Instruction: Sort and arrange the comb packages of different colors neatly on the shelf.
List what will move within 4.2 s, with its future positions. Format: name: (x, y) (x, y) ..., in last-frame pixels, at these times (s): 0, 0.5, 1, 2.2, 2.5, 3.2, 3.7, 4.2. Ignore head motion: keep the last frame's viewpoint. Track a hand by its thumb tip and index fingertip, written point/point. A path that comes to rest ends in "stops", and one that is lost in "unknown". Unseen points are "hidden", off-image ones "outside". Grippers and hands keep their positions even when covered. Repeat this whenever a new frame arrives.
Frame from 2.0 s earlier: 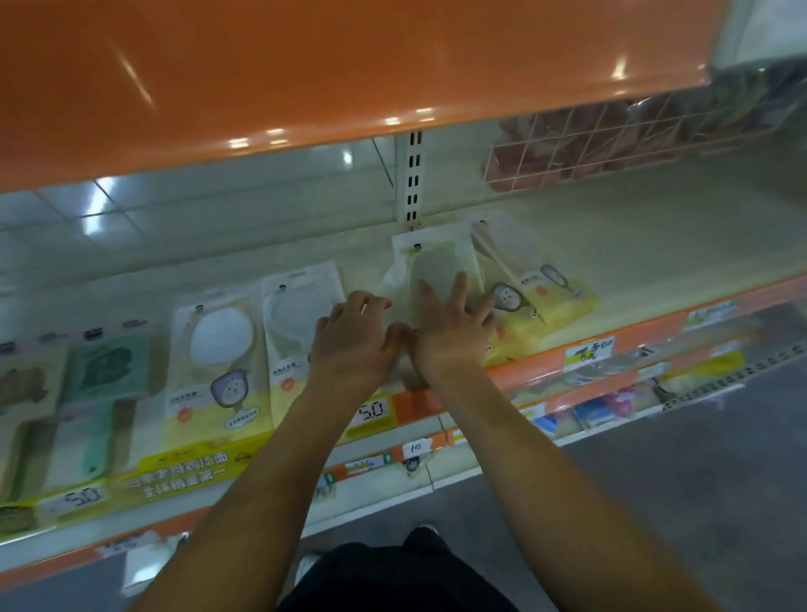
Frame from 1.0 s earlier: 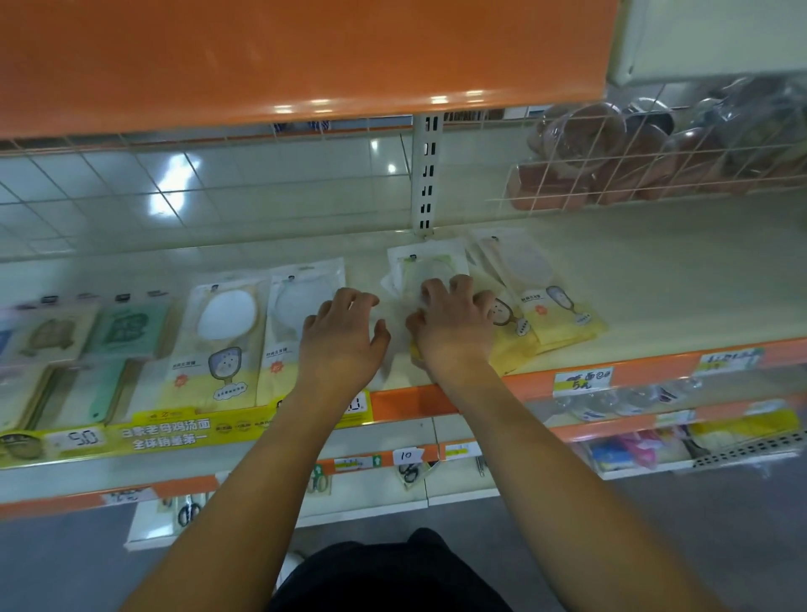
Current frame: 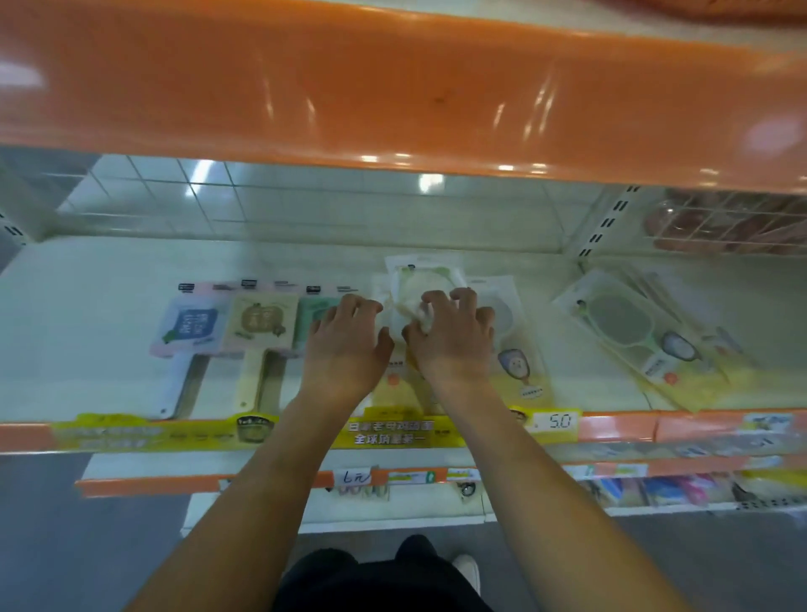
green-rimmed mirror-comb package: (431, 331) (415, 330) (411, 338) stops
green-rimmed mirror-comb package: (643, 338) (643, 338) (643, 338) (643, 338) (643, 338) (626, 333) (631, 342) (632, 346)
left hand: (382, 328)/(376, 307) (364, 322)/(360, 304) (359, 342)/(351, 323) (482, 340)/(476, 301) (577, 350)/(566, 318) (617, 332)/(600, 306) (626, 333)/(608, 310) (616, 335)/(596, 313)
right hand: (415, 321)/(426, 300) (394, 324)/(411, 303) (375, 340)/(406, 321) (509, 351)/(523, 327) (595, 353)/(604, 324) (621, 356)/(617, 317) (631, 350)/(621, 312) (627, 353)/(634, 317)

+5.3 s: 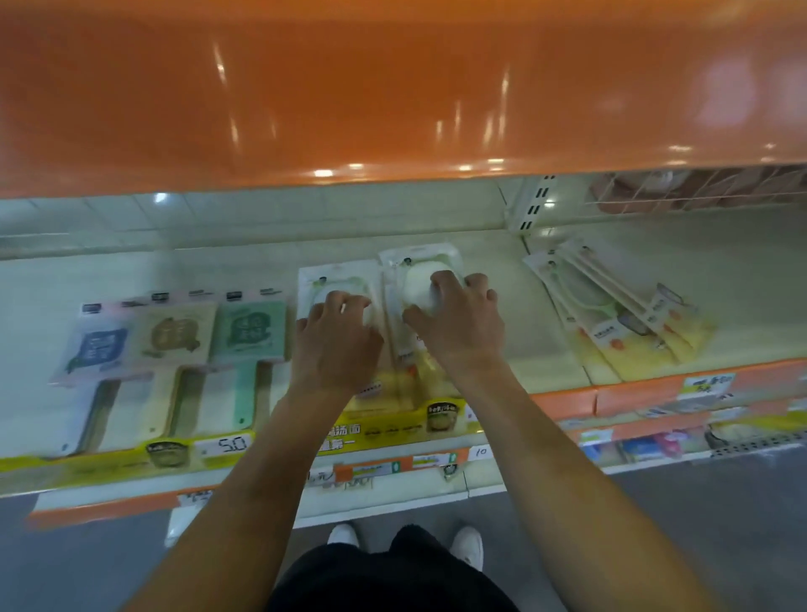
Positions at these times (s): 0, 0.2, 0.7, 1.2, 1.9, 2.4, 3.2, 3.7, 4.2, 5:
yellow-rimmed mirror-comb package: (627, 297) (627, 297) (627, 297) (627, 297) (627, 297) (627, 297) (623, 289) (619, 296) (633, 298) (505, 311)
left hand: (371, 323)/(364, 299) (364, 322)/(359, 298) (371, 333)/(364, 312) (375, 334)/(367, 316) (434, 331)/(426, 302) (522, 324)/(516, 297) (606, 299)/(589, 276) (622, 293)/(606, 273) (619, 300)/(599, 279) (457, 340)/(439, 316)
right hand: (411, 307)/(435, 283) (407, 310)/(433, 285) (402, 312)/(433, 298) (405, 317)/(431, 304) (446, 329)/(460, 307) (569, 321)/(569, 301) (637, 288)/(627, 262) (630, 297)/(632, 271) (647, 300)/(647, 274) (496, 315)/(501, 287)

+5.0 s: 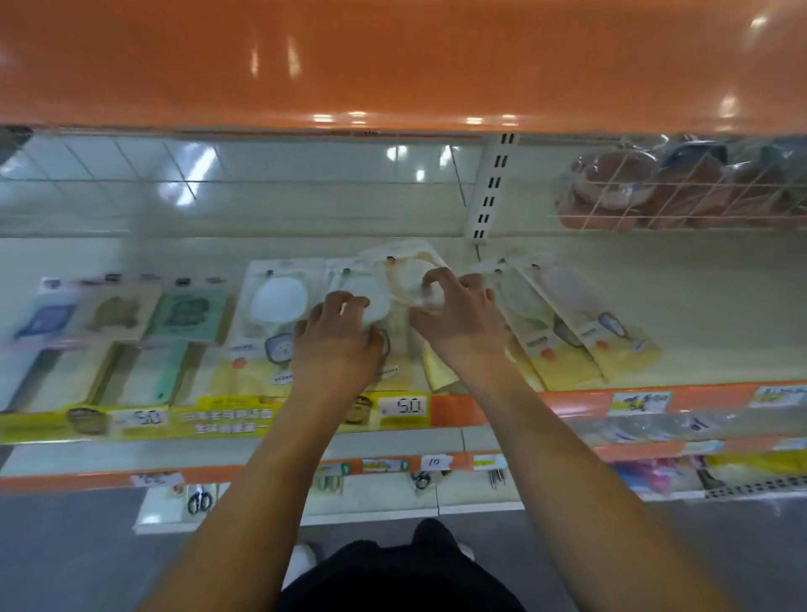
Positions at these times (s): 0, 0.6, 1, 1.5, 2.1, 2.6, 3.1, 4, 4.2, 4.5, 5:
yellow-rimmed mirror-comb package: (435, 313) (322, 330) (296, 337) (270, 320) (279, 327) (271, 326) stops
left hand: (371, 334)/(362, 311) (245, 335)/(244, 313) (221, 335)/(219, 315) (185, 310)/(190, 288) (197, 308)/(206, 287) (267, 330)/(280, 305) (478, 390)/(480, 359) (511, 342)/(508, 316) (501, 332)/(496, 307) (524, 310)/(516, 286) (541, 306)/(526, 283)
right hand: (416, 314)/(424, 287) (294, 327)/(317, 301) (265, 334)/(291, 306) (242, 309)/(273, 290) (237, 324)/(276, 294) (295, 340)/(316, 311) (506, 390)/(529, 360) (532, 352)/(536, 335) (524, 339)/(529, 323) (543, 313)/(547, 294) (558, 301)/(562, 273)

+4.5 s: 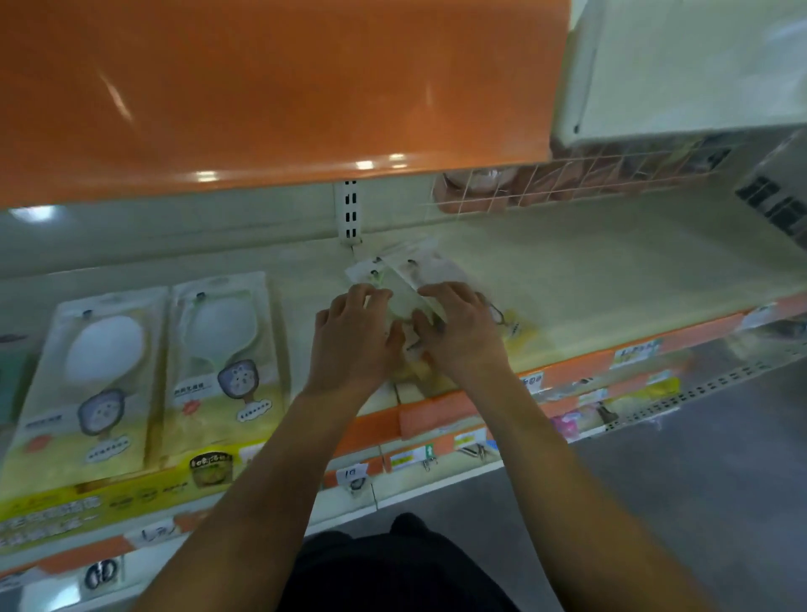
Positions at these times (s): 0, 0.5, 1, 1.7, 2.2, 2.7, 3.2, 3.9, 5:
pink-rimmed mirror-comb package: (460, 297) (460, 304) (453, 312) (448, 323) (429, 321) (297, 334) (210, 371) (211, 362) (214, 363)
left hand: (395, 318)/(386, 291) (413, 309)/(398, 285) (412, 314)/(396, 292) (410, 336)/(394, 314) (364, 343)/(346, 322) (196, 347)/(184, 318) (115, 380)/(117, 346) (103, 386)/(101, 352) (159, 381)/(155, 347)
right hand: (417, 315)/(421, 294) (436, 296)/(438, 266) (442, 310)/(428, 275) (433, 326)/(425, 289) (409, 308)/(403, 281) (266, 321)/(276, 291) (178, 348)/(199, 318) (168, 346)/(200, 337) (197, 356)/(236, 319)

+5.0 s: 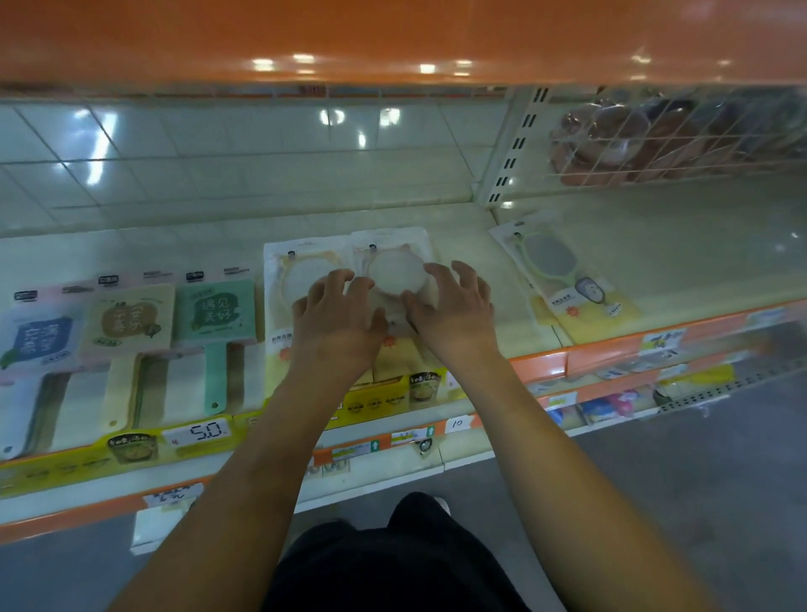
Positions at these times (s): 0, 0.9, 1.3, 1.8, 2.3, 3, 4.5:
green-rimmed mirror-comb package: (567, 275) (577, 272) (570, 276) (567, 274) (568, 277) (480, 283) (306, 307)
left hand: (381, 310)/(368, 282) (545, 286)/(530, 263) (554, 291)/(535, 269) (547, 289)/(530, 267) (535, 299)/(517, 277) (422, 319)/(402, 294) (242, 330)/(227, 303)
right hand: (408, 291)/(429, 263) (553, 276)/(558, 249) (552, 291)/(555, 254) (549, 292)/(555, 268) (560, 283)/(559, 267) (464, 277)/(464, 263) (291, 298)/(307, 275)

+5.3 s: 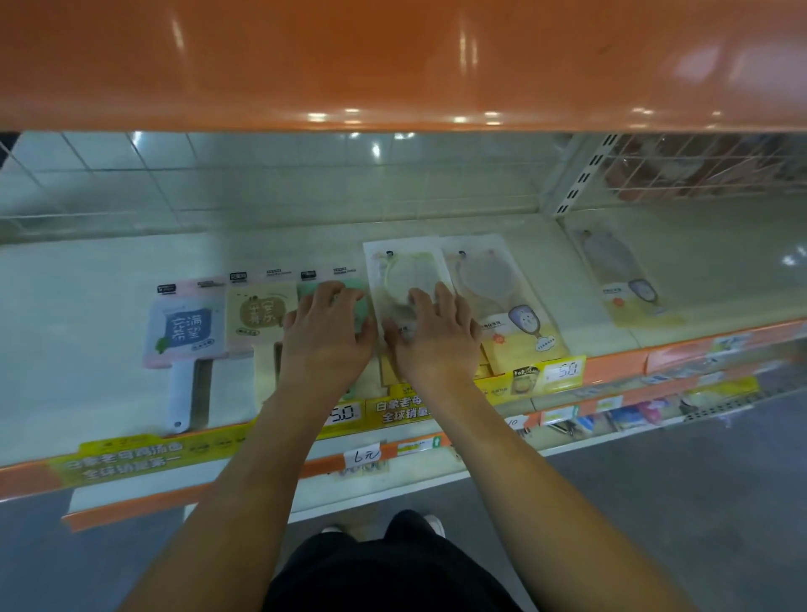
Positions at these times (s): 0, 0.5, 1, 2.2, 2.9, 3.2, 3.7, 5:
pink-rimmed mirror-comb package: (623, 274) (623, 274) (623, 274) (622, 275) (609, 284) (601, 291) (553, 281) (502, 296)
left hand: (368, 319)/(356, 298) (373, 311)/(364, 289) (439, 311)/(434, 281) (604, 295)/(589, 271) (607, 296)/(590, 273) (601, 305)/(584, 281) (537, 319)/(510, 296) (441, 331)/(418, 313)
right hand: (388, 321)/(412, 294) (399, 308)/(427, 281) (468, 312)/(481, 296) (617, 289)/(630, 264) (615, 289)/(619, 277) (614, 296)/(614, 278) (556, 283)/(558, 258) (494, 310)/(509, 278)

